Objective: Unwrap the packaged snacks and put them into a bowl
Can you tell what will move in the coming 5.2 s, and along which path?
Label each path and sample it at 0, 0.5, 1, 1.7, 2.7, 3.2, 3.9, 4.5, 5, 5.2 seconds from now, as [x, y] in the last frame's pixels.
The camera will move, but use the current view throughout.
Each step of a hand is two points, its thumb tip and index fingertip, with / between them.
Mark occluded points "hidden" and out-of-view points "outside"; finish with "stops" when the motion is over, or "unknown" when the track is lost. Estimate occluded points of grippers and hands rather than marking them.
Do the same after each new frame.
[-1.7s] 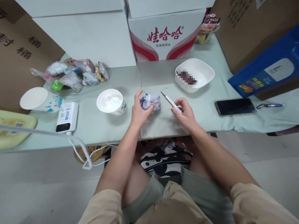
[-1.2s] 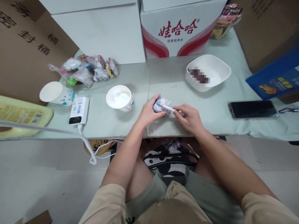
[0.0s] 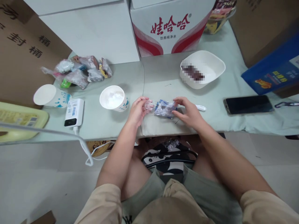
blue snack packet: [164, 109] [171, 103] [168, 106] [164, 106] [196, 90] [202, 58] [202, 59] [205, 62] stops
clear plastic wrap: [161, 108] [174, 105] [160, 113] [161, 119] [164, 116] [163, 116] [164, 115] [159, 110] [163, 113] [169, 110]
left hand: [145, 99]/[148, 98] [147, 102]/[147, 105] [146, 109]/[145, 100] [150, 111]/[148, 113] [143, 102]/[143, 102] [143, 101]/[143, 101] [145, 100]/[144, 101] [142, 99]/[140, 103] [149, 104]/[146, 104] [149, 105]/[143, 96]
right hand: [173, 110]/[170, 103] [198, 101]/[195, 96] [173, 117]/[167, 118] [172, 114]/[163, 103] [205, 85]/[199, 96] [208, 54]/[211, 54] [199, 67]/[209, 53] [171, 143]/[166, 132] [189, 135]/[190, 137] [199, 121]/[199, 124]

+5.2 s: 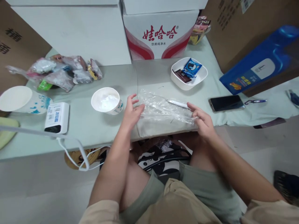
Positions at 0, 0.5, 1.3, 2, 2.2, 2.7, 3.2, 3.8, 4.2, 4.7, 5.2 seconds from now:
clear plastic wrap: [166, 110] [169, 110] [171, 110] [167, 115] [166, 116] [164, 120] [163, 118] [161, 107] [165, 113] [162, 115] [158, 111]
left hand: [146, 106]/[140, 98] [156, 123]/[157, 112] [150, 108]/[151, 107] [142, 104]/[142, 112] [142, 106]/[139, 114] [143, 106]/[142, 109] [153, 105]/[148, 108] [156, 103]/[156, 103] [155, 103]/[155, 100] [156, 112]/[153, 99] [156, 105]/[154, 104]
right hand: [192, 118]/[193, 121] [200, 105]/[201, 109] [200, 101]/[201, 103] [191, 110]/[195, 106] [189, 112]/[193, 105] [184, 124]/[182, 112] [166, 121]/[162, 103] [165, 106]/[165, 102] [172, 106]/[171, 107] [167, 108]/[169, 92] [162, 109]/[162, 106]

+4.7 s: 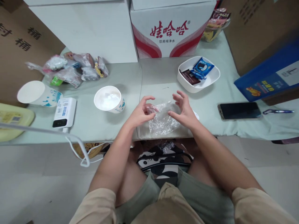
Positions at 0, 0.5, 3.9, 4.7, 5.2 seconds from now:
white utility knife: [197, 116] [197, 116] [197, 116] [186, 103] [171, 100]
red and yellow snack packets: [100, 68] [100, 68] [122, 56] [162, 94] [161, 96]
clear plastic wrap: [102, 67] [102, 67] [124, 53] [163, 92] [163, 95]
left hand: [156, 115]/[155, 100] [157, 108]/[156, 106] [147, 115]/[151, 117] [165, 96]/[160, 89] [168, 103]/[160, 91]
right hand: [169, 112]/[172, 95] [163, 112]/[163, 109] [125, 65]/[126, 47] [186, 108]/[188, 103] [173, 108]/[168, 112]

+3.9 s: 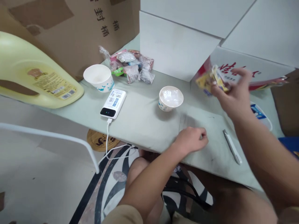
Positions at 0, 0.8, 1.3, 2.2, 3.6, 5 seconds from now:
white utility knife: [233, 147] [232, 139] [230, 135] [244, 141] stops
red and yellow snack packets: [213, 81] [224, 125] [221, 126] [217, 133] [213, 132] [213, 138]
clear plastic wrap: [215, 79] [226, 124] [224, 127] [219, 134] [219, 133] [212, 151]
left hand: [204, 139]/[205, 141] [232, 129]/[219, 117] [231, 137]/[219, 119] [219, 133]/[219, 131] [195, 119]/[194, 115] [208, 131]/[200, 131]
right hand: [211, 88]/[221, 75] [232, 143]/[232, 139] [230, 142]/[219, 142] [227, 144]/[224, 136] [254, 148]/[255, 147] [235, 150]/[229, 145]

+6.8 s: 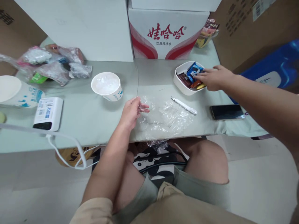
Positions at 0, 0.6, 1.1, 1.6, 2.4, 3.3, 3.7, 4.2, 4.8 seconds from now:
clear plastic wrap: [164, 120] [156, 125] [159, 123] [159, 118] [161, 112] [167, 111] [156, 108] [162, 108] [160, 111]
left hand: [142, 96]/[141, 103] [139, 107]/[133, 109] [144, 113]/[137, 104] [145, 108]/[137, 109] [132, 91]/[128, 100] [151, 140]/[156, 132] [140, 116]/[139, 119] [136, 113]/[132, 111] [136, 103]/[134, 107]
right hand: [194, 74]/[198, 79] [179, 129]/[167, 123] [181, 113]/[179, 110] [183, 97]/[184, 100] [184, 106]/[183, 101] [190, 106]/[192, 100] [175, 126]/[171, 124] [188, 105]/[190, 103] [183, 105]/[185, 99]

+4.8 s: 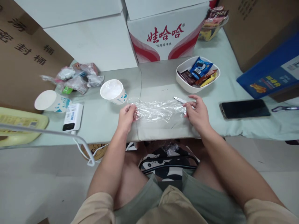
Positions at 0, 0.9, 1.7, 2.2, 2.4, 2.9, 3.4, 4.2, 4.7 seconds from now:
clear plastic wrap: [160, 111] [155, 111] [152, 117] [148, 130] [151, 134] [156, 109] [157, 115] [156, 119] [153, 118]
right hand: [184, 104]/[188, 97] [182, 114]/[175, 106] [163, 121]/[158, 100] [150, 123]/[145, 117] [150, 132]/[155, 132] [158, 111]/[166, 113] [162, 114]/[157, 107] [167, 113]/[166, 94] [165, 113]/[166, 101]

